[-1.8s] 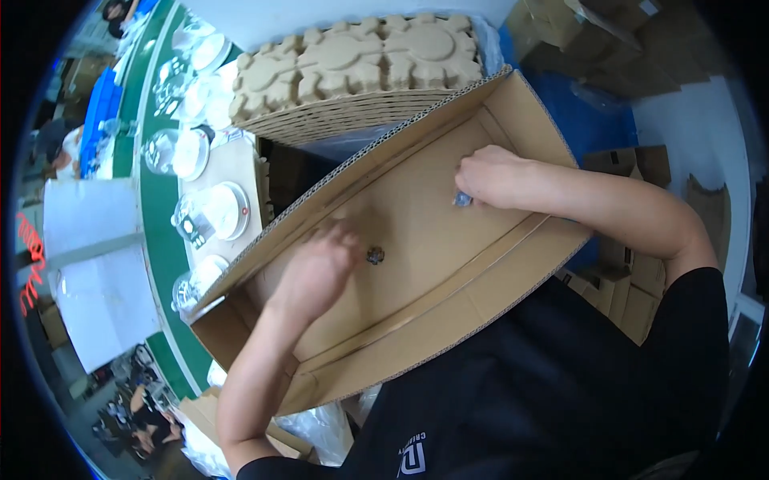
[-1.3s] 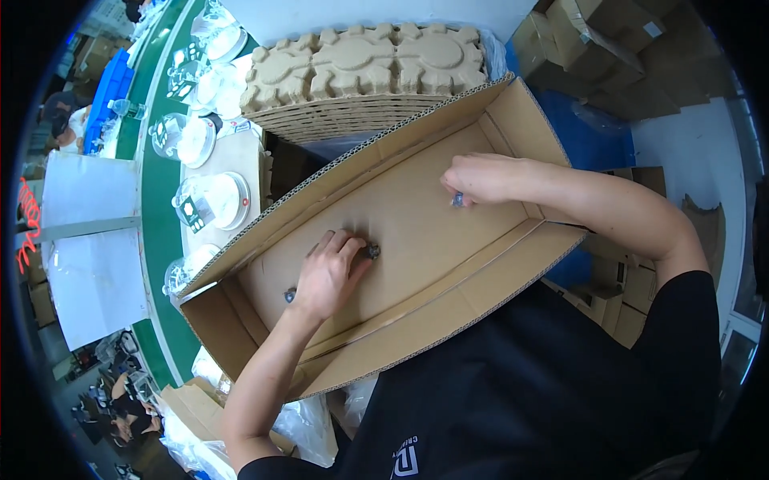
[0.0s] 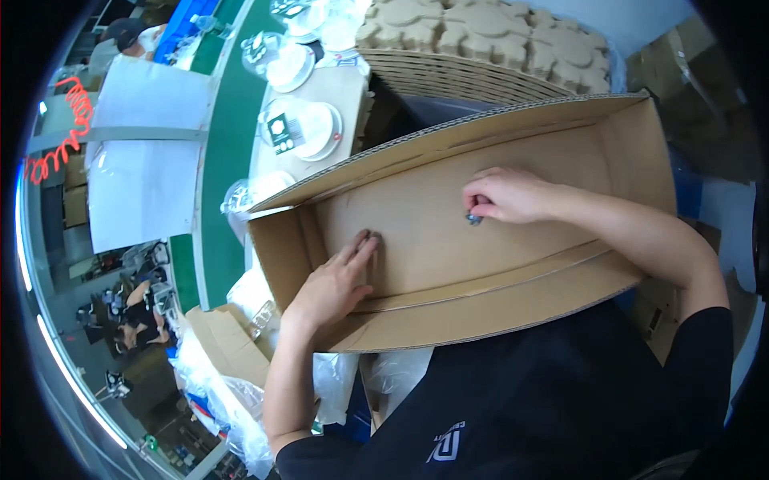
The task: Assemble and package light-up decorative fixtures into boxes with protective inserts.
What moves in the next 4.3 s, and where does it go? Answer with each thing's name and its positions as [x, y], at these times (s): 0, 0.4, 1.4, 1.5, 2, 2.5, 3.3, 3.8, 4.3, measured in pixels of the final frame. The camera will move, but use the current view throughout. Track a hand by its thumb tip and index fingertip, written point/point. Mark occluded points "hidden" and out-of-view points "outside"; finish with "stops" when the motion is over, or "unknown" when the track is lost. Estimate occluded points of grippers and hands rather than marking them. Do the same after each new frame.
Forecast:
left hand: [365, 289]/[365, 242] [366, 297]/[369, 251] [369, 245]/[371, 231] [375, 246]/[371, 232] [370, 244]/[367, 237] [366, 244]/[365, 237] [378, 257]/[372, 256] [379, 262]/[367, 233] [379, 256]/[366, 225]
right hand: [476, 216]/[477, 210] [478, 216]/[479, 211] [473, 202]/[474, 201] [478, 205]/[476, 203] [483, 231]/[474, 208] [486, 227]/[480, 219] [515, 240]/[493, 225] [486, 238]/[477, 211] [505, 229]/[486, 196]

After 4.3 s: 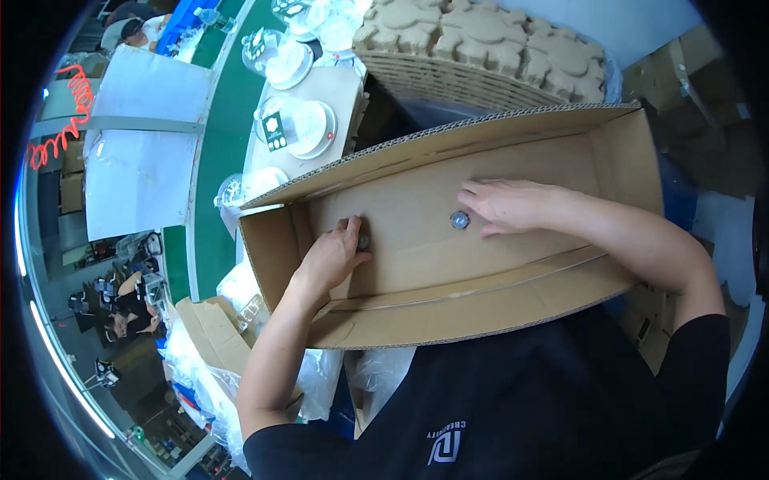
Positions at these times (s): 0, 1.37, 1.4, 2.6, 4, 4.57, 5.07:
cardboard box with holed insert: [457, 228] [474, 254] [487, 248] [398, 444] hidden hidden hidden
open deep cardboard box: hidden hidden hidden hidden [660, 285] [651, 272] [661, 278]
left hand: [367, 256]/[355, 224] [302, 344]/[291, 337] [313, 351]/[302, 344] [412, 457]/[419, 452] [481, 263]/[476, 269] [477, 331]/[467, 333] [500, 348]/[494, 353]
right hand: [492, 235]/[474, 201] [634, 156]/[613, 145] [644, 149]/[624, 137] [393, 415]/[411, 372] [551, 361]/[548, 362] [636, 246]/[636, 243] [678, 336]/[684, 335]

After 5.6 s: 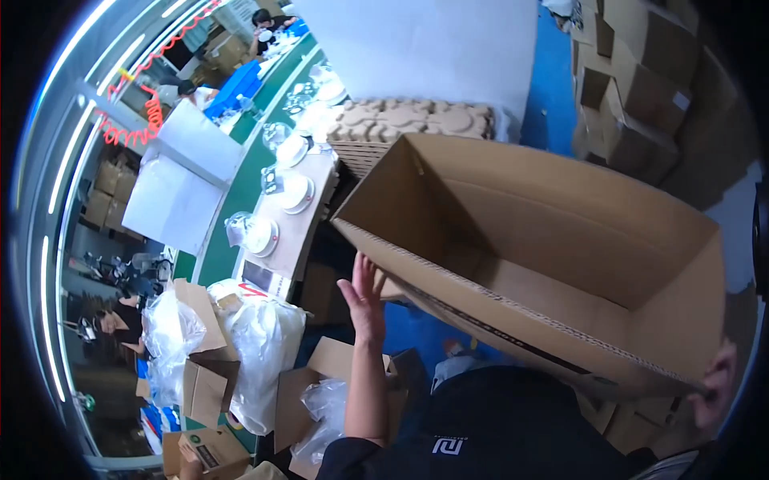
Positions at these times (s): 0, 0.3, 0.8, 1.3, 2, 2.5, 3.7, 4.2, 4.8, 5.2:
open deep cardboard box: [535, 264] [435, 233] [393, 222] [397, 224] [394, 243] [394, 240] [420, 227] stops
molded pulp tray: [411, 120] [411, 120] [411, 120] [411, 120] [396, 117] [395, 115] [402, 121] [401, 95] [256, 70] [301, 110]
left hand: [336, 280]/[367, 252] [280, 304]/[298, 278] [240, 276]/[239, 263] [276, 251]/[281, 248] [281, 250]/[284, 248] [282, 243]/[285, 239] [350, 135]/[343, 142] [342, 129]/[336, 135] [197, 172]/[244, 157] [270, 183]/[281, 171]
right hand: [692, 401]/[710, 387] [602, 307]/[618, 299] [551, 233]/[534, 218] [436, 136]/[433, 123] [416, 160]/[413, 149] [419, 153]/[417, 148] [487, 141]/[495, 144] [501, 115]/[511, 109] [551, 89]/[534, 75] [535, 141]/[534, 138]

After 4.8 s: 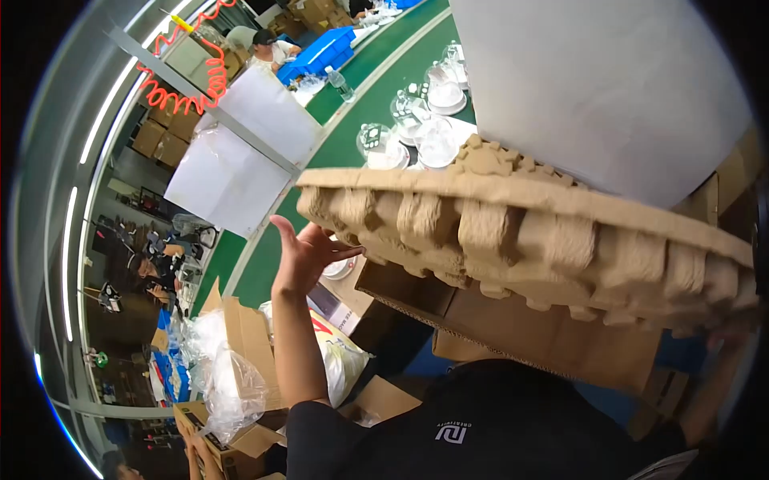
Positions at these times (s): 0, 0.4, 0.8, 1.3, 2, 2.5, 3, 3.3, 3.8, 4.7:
open deep cardboard box: [511, 324] [511, 324] [511, 324] [511, 275] [523, 293] [518, 301] [499, 300] [505, 306] stops
molded pulp tray: [517, 246] [527, 302] [538, 300] [451, 281] [486, 304] [487, 304] [462, 341] [447, 383] [447, 383] hidden
clear plastic bag: hidden hidden hidden hidden hidden hidden hidden [360, 448] [342, 451] [458, 421]
left hand: [268, 216]/[342, 203] [381, 265]/[393, 237] [382, 255]/[410, 233] [447, 312]/[436, 288] [459, 361]/[456, 352] [456, 369]/[458, 361] [464, 394]/[462, 388] [384, 434]/[369, 439] [343, 451]/[348, 450] [352, 402]/[357, 393]
right hand: [714, 308]/[712, 282] [674, 339]/[675, 332] [634, 355]/[629, 325] [607, 325]/[614, 295] [536, 360]/[537, 336] [524, 332]/[513, 316] [528, 338]/[512, 326] [518, 327]/[510, 314] [390, 434]/[378, 417] [715, 213]/[722, 117]

